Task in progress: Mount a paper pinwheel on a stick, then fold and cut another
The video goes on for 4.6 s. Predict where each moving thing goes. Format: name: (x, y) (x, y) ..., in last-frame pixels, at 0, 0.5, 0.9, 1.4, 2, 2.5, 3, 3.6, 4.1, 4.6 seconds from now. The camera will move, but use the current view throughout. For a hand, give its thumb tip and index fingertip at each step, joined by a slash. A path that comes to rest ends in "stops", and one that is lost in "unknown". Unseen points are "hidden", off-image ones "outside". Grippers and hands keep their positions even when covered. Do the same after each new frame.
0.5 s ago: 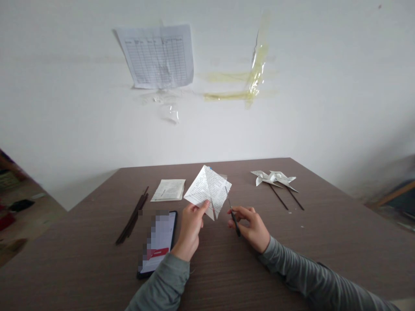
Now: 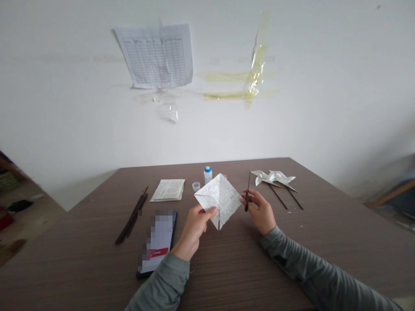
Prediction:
creased square of printed paper: (219, 200) (219, 198) (219, 197) (221, 199) (223, 193) (221, 193) (219, 192) (208, 187) (205, 185) (202, 184)
black-handled scissors: (248, 194) (245, 197) (245, 197) (241, 204) (240, 203) (238, 204) (237, 206) (235, 209) (231, 220) (229, 223)
left hand: (222, 207)/(217, 211) (222, 211)/(217, 209) (223, 212)/(218, 210) (217, 206)/(212, 210) (219, 204)/(212, 209) (225, 210)/(219, 211) (224, 210)/(217, 207) (216, 203)/(208, 206) (212, 202)/(204, 206) (210, 200)/(201, 204)
right hand: (238, 198)/(241, 193) (235, 200)/(240, 196) (234, 201)/(239, 195) (231, 208)/(236, 200) (229, 207)/(235, 201) (227, 207)/(233, 201) unknown

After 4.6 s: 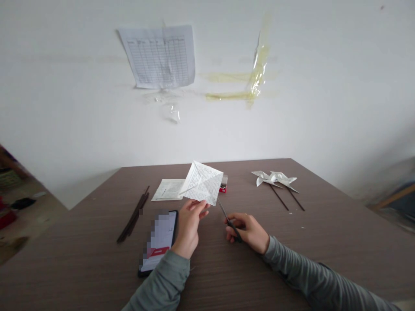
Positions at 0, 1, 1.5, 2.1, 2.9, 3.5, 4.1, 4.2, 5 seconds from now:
right hand: (217, 230)/(224, 227) (216, 238)/(223, 233) (215, 238)/(223, 233) (215, 238)/(223, 233) (215, 237)/(224, 232) (215, 235)/(223, 232) stops

